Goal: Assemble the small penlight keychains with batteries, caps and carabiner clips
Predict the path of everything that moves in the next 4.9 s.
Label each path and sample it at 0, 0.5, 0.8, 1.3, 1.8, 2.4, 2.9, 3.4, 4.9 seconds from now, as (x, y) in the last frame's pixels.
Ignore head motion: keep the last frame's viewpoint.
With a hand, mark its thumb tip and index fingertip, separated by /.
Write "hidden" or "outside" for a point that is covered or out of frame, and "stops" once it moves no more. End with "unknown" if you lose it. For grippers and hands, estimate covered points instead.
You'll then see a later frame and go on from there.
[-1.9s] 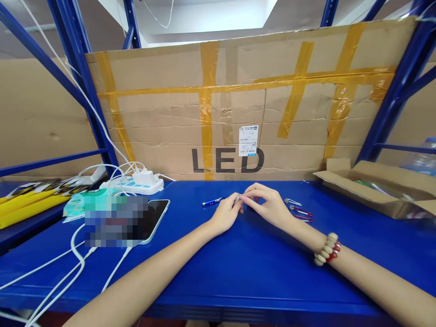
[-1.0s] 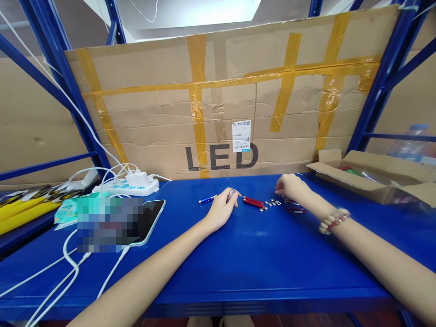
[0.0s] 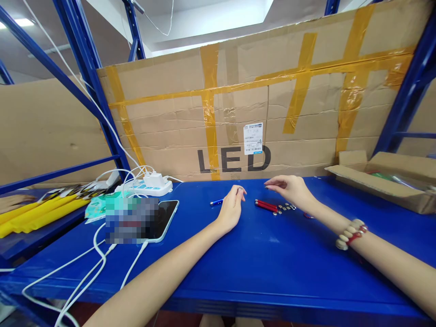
silver penlight body: (238, 192) (246, 194) (248, 196) (253, 203) (251, 202) (245, 196) (249, 198) (254, 202) (255, 203)
small silver end cap: (266, 186) (254, 191) (255, 194) (259, 202) (257, 201) (253, 194) (257, 196) (259, 201) (260, 203)
left hand: (242, 189)/(247, 195) (252, 195)/(256, 197) (252, 195)/(257, 202) (255, 203)/(262, 209) (254, 203)/(263, 202) (251, 197)/(255, 201) (254, 199)/(257, 204) (256, 205)/(258, 205) (256, 206)/(261, 205)
right hand: (267, 187)/(264, 186) (255, 193)/(251, 188) (257, 196)/(256, 196) (259, 204)/(262, 205) (257, 206)/(261, 208) (254, 195)/(254, 192) (258, 199)/(256, 197) (258, 203)/(261, 201) (259, 203)/(264, 205)

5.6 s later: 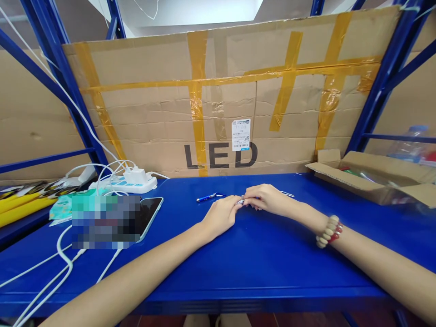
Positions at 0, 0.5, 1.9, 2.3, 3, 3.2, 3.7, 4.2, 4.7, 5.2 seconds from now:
left hand: (240, 204)/(247, 207) (239, 202)/(245, 204) (239, 195)/(243, 199) stops
right hand: (243, 200)/(248, 208) (239, 201)/(251, 210) (244, 195)/(243, 192) (244, 196)/(244, 193) (244, 196)/(244, 194) (243, 196)/(243, 194) (243, 196)/(243, 194) (243, 196)/(244, 194) (242, 195)/(243, 193) (245, 179)/(265, 197)

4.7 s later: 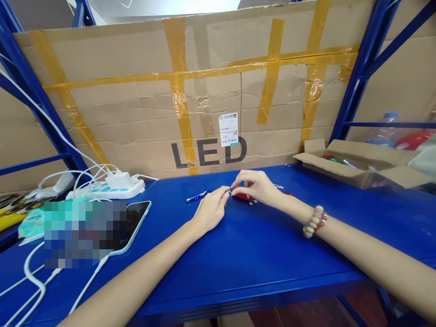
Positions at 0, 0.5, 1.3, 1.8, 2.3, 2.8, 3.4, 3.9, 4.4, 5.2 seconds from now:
right hand: (231, 192)/(233, 190) (232, 176)/(253, 192) (224, 193)/(248, 206) (222, 197)/(246, 211) (221, 196)/(228, 202) (232, 174)/(237, 183) (230, 182)/(230, 186) (229, 182)/(231, 186) (227, 184)/(228, 188) (229, 182)/(226, 184)

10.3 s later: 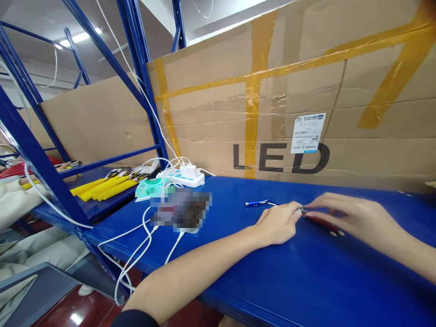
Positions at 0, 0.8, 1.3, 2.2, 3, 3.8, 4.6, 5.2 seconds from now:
silver penlight body: (300, 211) (304, 214) (305, 217) (305, 219) (302, 220) (303, 214) (309, 214) (308, 220)
small silver end cap: (305, 211) (312, 214) (313, 218) (312, 219) (308, 217) (309, 214) (316, 214) (314, 219)
left hand: (300, 213)/(306, 214) (308, 219)/(311, 220) (308, 220)/(310, 216) (308, 223)/(308, 224) (305, 218)/(300, 228) (311, 217)/(306, 220) (311, 217)/(314, 219) (309, 221)/(314, 221)
right hand: (313, 214)/(309, 211) (324, 211)/(317, 218) (323, 214)/(317, 221) (320, 215)/(316, 222) (310, 223)/(312, 227) (315, 219)/(310, 222) (320, 214)/(327, 222) (322, 219)/(330, 230)

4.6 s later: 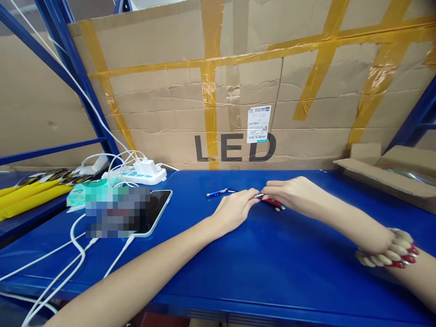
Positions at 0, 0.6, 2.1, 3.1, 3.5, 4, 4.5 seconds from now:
left hand: (258, 198)/(261, 200) (257, 202)/(262, 201) (258, 199)/(262, 204) (255, 195)/(259, 193) (255, 198)/(253, 204) (255, 196)/(262, 191) (253, 198)/(263, 192)
right hand: (264, 194)/(270, 201) (266, 199)/(273, 207) (266, 196)/(264, 198) (258, 189)/(259, 195) (260, 198)/(265, 205) (260, 196)/(262, 204) (257, 198)/(264, 208)

